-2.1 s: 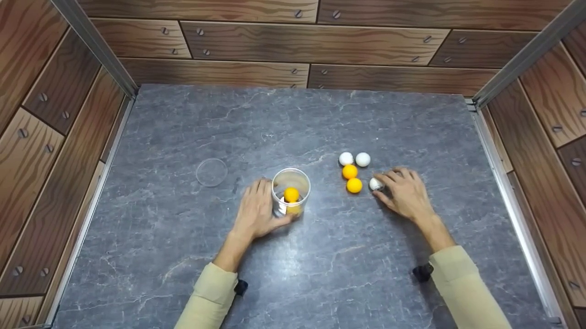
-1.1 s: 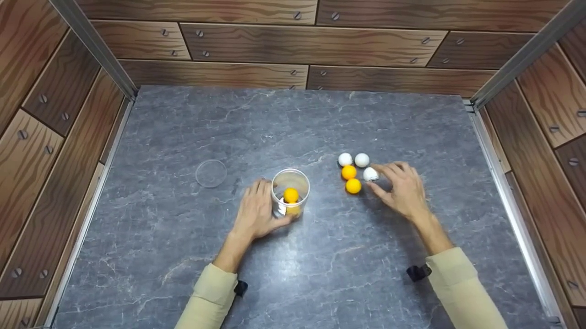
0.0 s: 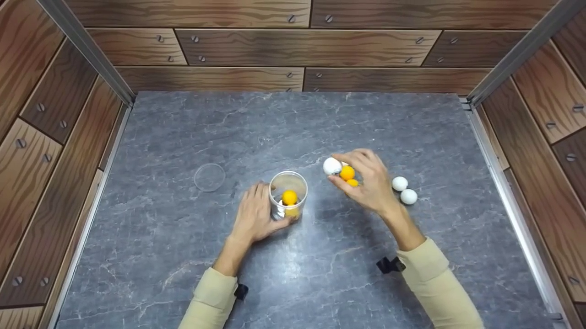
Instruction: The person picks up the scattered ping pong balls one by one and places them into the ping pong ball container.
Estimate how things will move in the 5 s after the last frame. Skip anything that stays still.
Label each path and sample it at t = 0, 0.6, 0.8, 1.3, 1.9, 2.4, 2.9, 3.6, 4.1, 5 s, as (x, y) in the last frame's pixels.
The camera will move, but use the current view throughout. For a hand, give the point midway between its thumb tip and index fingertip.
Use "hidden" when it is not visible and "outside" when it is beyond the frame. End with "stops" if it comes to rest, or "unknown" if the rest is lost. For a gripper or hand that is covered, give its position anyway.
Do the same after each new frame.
white ping pong ball: (331, 166) (306, 173) (300, 177) (291, 181) (284, 190) (282, 191) (281, 203) stops
right hand: (338, 172) (313, 179) (307, 182) (298, 187) (291, 194) (289, 195) (289, 194) (297, 196) (312, 196) (350, 191)

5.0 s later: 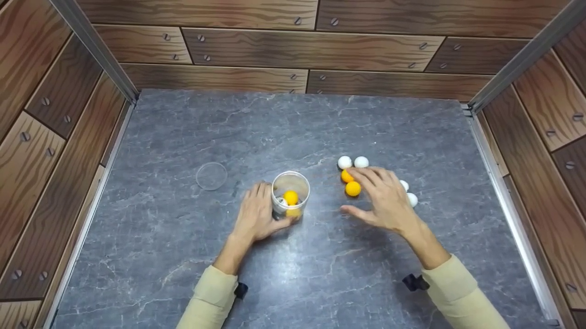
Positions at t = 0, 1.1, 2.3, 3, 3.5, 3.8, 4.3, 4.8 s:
right hand: (351, 193) (393, 191) (412, 196) (412, 201) (413, 204) (413, 204) (413, 206) (405, 203)

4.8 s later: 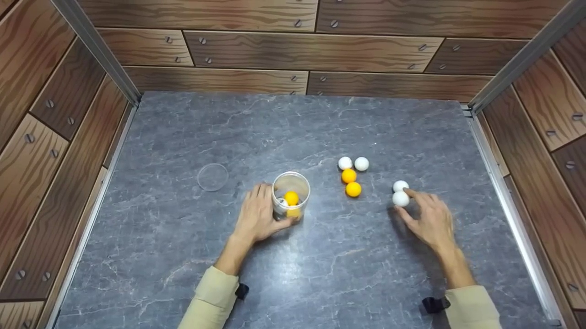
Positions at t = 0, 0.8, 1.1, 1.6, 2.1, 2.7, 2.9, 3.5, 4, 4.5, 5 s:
white ping pong ball: (400, 198) (374, 193) (367, 190) (351, 188) (335, 185) (321, 180) (317, 178) (301, 182) (294, 184) (291, 184) (297, 200)
right hand: (405, 204) (381, 198) (373, 195) (358, 192) (342, 189) (329, 185) (324, 183) (309, 186) (303, 190) stops

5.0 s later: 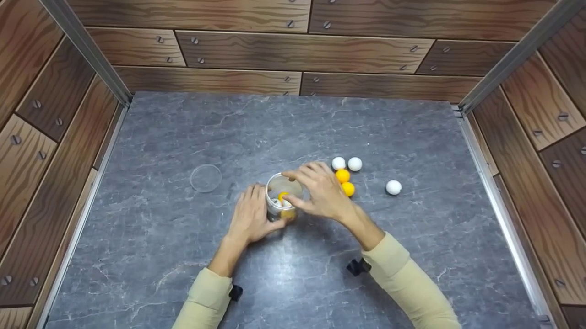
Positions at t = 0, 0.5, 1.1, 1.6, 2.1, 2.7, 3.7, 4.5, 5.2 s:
right hand: (293, 189) (295, 191) (310, 191) (331, 191) (356, 190) (375, 187) (391, 184) (396, 184) (397, 187)

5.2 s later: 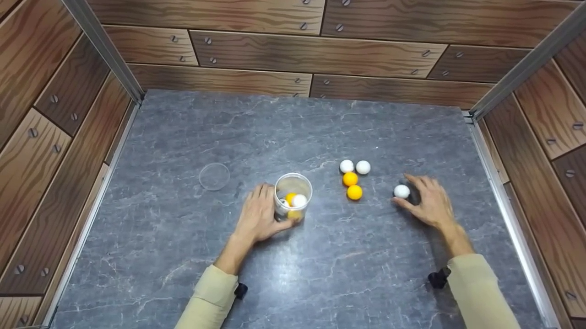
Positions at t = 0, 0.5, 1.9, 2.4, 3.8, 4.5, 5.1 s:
white ping pong ball: (401, 192) (401, 191) (399, 191) (395, 190) (370, 185) (355, 183) (343, 181)
right hand: (405, 192) (403, 192) (402, 194) (397, 193) (372, 189) (358, 188) (347, 186)

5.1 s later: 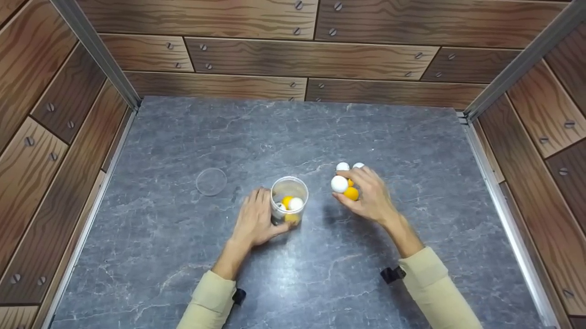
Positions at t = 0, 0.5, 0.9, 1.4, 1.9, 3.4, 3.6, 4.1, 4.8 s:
white ping pong ball: (339, 184) (329, 182) (319, 181) (308, 185) (298, 189) (283, 198) stops
right hand: (343, 189) (332, 187) (322, 186) (312, 190) (303, 194) (292, 193) (292, 193) (297, 194) (312, 200)

